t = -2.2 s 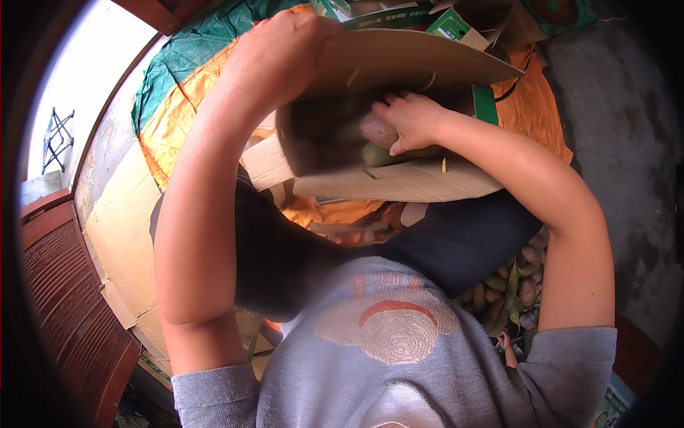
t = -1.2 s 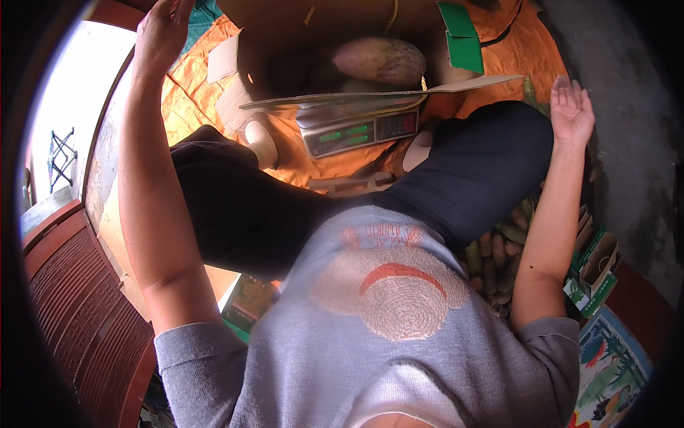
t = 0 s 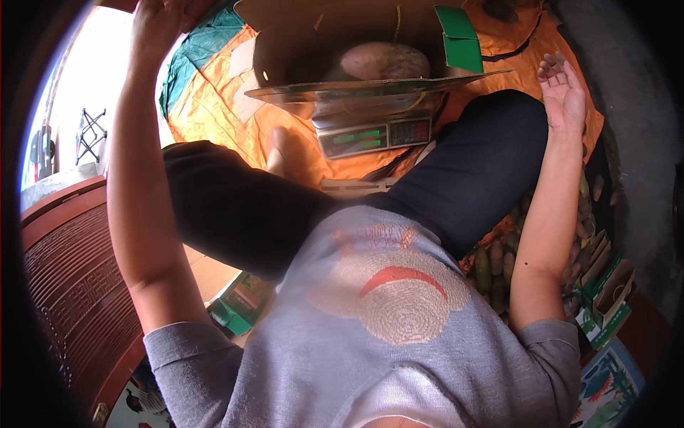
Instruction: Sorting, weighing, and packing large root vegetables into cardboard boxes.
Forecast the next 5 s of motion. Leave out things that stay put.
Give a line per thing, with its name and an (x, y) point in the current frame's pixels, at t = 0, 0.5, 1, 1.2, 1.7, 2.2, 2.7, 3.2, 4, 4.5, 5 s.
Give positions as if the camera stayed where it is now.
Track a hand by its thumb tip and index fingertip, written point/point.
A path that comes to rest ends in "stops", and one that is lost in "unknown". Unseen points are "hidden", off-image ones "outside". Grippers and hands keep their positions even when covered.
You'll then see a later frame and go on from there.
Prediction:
green cardboard box with tall flaps: (363, 51) (357, 55) (357, 63) (355, 65) (356, 53) (372, 53) (294, 20) (139, 162) (196, 284) (162, 263) (162, 263)
left hand: outside outside outside outside outside outside outside (92, 183)/(94, 178) (153, 300)/(147, 285) (135, 47)/outside outside
right hand: (567, 61)/(556, 52) (503, 65)/(512, 26) (464, 86)/(443, 62) (462, 86)/(440, 62) (466, 79)/(450, 64) (466, 69)/(455, 62) outside (156, 121)/(159, 123) (175, 221)/(147, 224) (570, 51)/(570, 27) outside

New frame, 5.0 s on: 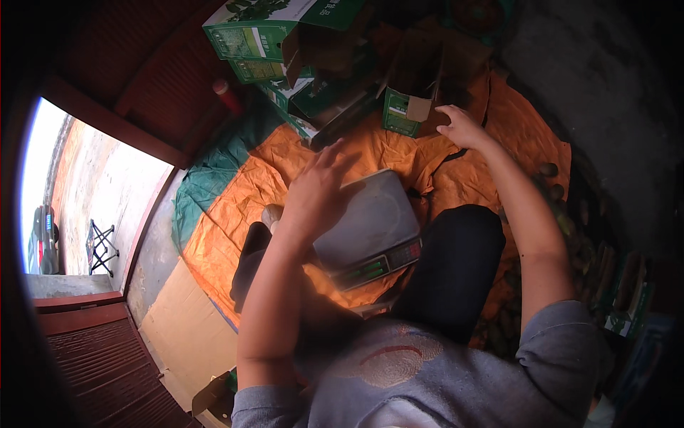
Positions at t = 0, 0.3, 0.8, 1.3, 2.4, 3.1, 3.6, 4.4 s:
open cardboard box with yellow handles: (415, 86) (416, 85) (433, 97) (465, 150) (360, 218) (355, 212) stops
left hand: (360, 184)/(356, 150) (382, 186)/(380, 155) (405, 183)/(408, 152) (397, 153)/(402, 126) (288, 211)/(289, 206) (223, 191)/(221, 176) (207, 232)/(205, 219) (217, 245)/(214, 235)
right hand: (440, 125)/(437, 104) (417, 106)/(418, 87) (452, 105)/(454, 103) (546, 167)/(540, 163) (492, 179)/(480, 173) (491, 350)/(492, 345) (502, 341)/(506, 333) (525, 344)/(543, 341)

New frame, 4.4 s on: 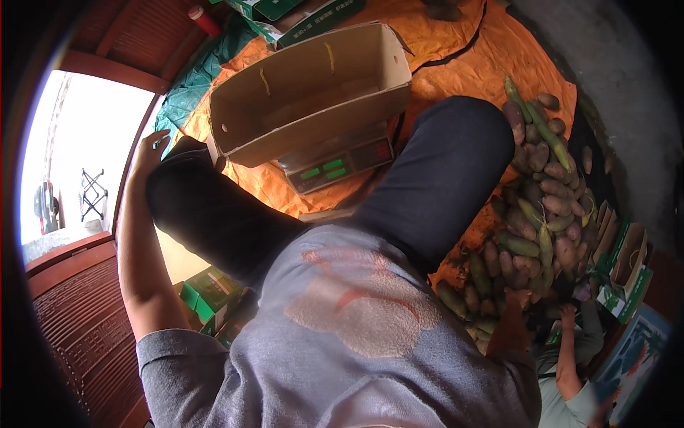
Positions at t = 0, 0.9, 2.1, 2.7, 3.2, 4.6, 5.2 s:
purplish-brown sweet potato: hidden (294, 78) (321, 115) stops
left hand: (168, 137)/(168, 130) (236, 75)/(242, 63) (222, 66)/(228, 52) (170, 72)/(172, 62) (163, 105)/(165, 100) (158, 106)/(163, 99) (150, 121)/(152, 115)
right hand: (509, 288)/(529, 290) (323, 85)/(297, 52) (447, 26)/(448, 5) (460, 256)/(464, 244) (446, 262)/(455, 253) (475, 271)/(492, 278) (507, 247)/(507, 238)

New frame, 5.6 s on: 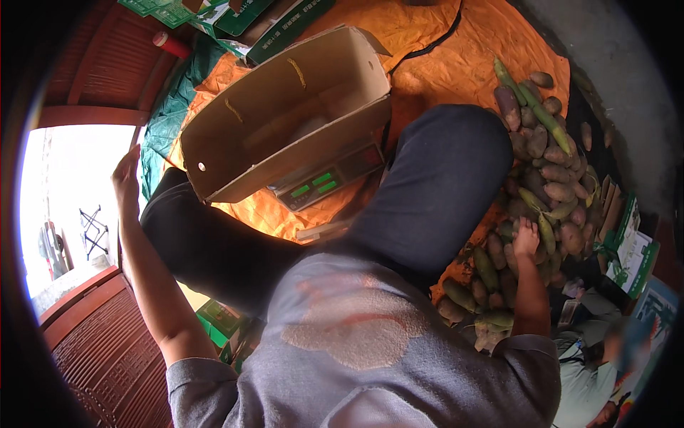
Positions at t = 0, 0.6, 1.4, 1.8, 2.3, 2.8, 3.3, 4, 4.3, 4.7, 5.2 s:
open cardboard box with yellow handles: (286, 116) (286, 116) (289, 133) (294, 119) (294, 119) (294, 119) (294, 119) (294, 119) (294, 119) (294, 119) (294, 124)
tapered green radish: (546, 232) (525, 41) hidden hidden hidden hidden hidden (276, 141) stops
left hand: (134, 156)/(137, 147) (205, 111)/(207, 91) (203, 114)/(215, 100) (204, 120)/(213, 98) (149, 137)/(148, 120) (147, 136)/(150, 129) (140, 151)/(143, 143) (148, 148)/(152, 141) (152, 147)/(156, 140) (181, 104)/(184, 86) (217, 109)/(225, 90)
right hand: (519, 233)/(521, 218) (546, 33)/outside (222, 93)/(211, 81) (518, 164)/(522, 154) (434, 237)/(434, 235) (443, 228)/(452, 204) (451, 209)/(475, 204) (419, 240)/(439, 231) (429, 228)/(446, 216) (486, 207)/(496, 193) (364, 77)/(356, 29)

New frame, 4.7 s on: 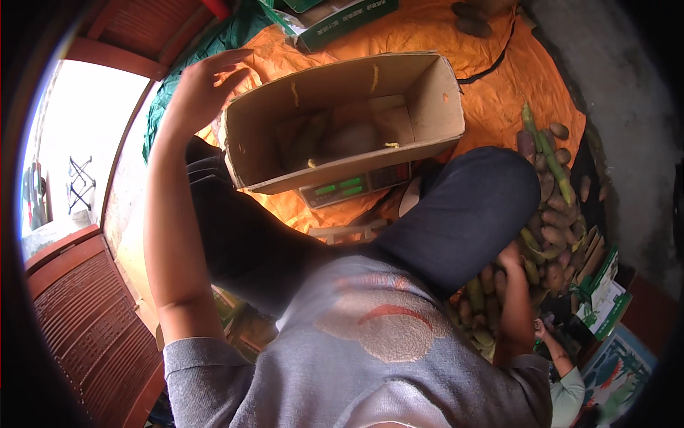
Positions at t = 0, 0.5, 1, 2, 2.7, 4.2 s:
long brown sweet potato: hidden (470, 102) (350, 111) (370, 109) stops
left hand: (240, 72)/(248, 51) (277, 90)/(289, 71) (265, 92)/(289, 77) (179, 79)/(185, 65) (158, 105)/(164, 93) (268, 84)/(274, 68)
right hand: (493, 236)/(502, 225) (477, 126)/(477, 74) (332, 114)/(325, 103) (464, 242)/(468, 239) (447, 270)/(459, 249) (584, 172)/(613, 161)

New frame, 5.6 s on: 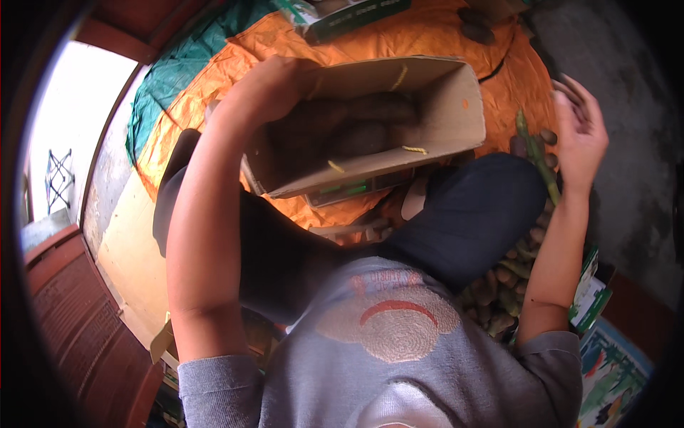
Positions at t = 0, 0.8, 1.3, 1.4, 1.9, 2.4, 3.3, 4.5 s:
tan sweet potato: hidden (479, 239) (479, 239) (488, 226) (545, 103) (391, 132) (422, 137) (422, 137)
left hand: (293, 80)/(318, 68) (168, 104)/(173, 85) (155, 121)/(159, 105) (165, 110)/(172, 94) (288, 81)/(292, 57) (292, 84)/(303, 66) (240, 49)/(252, 28) (189, 70)/(197, 57)
right hand: (558, 91)/(560, 73) (470, 223)/(473, 217) (466, 178)/(482, 169) (476, 172)/(493, 163) (543, 120)/(563, 99) (421, 133)/(399, 115) (500, 202)/(502, 195) (499, 260)/(519, 253)

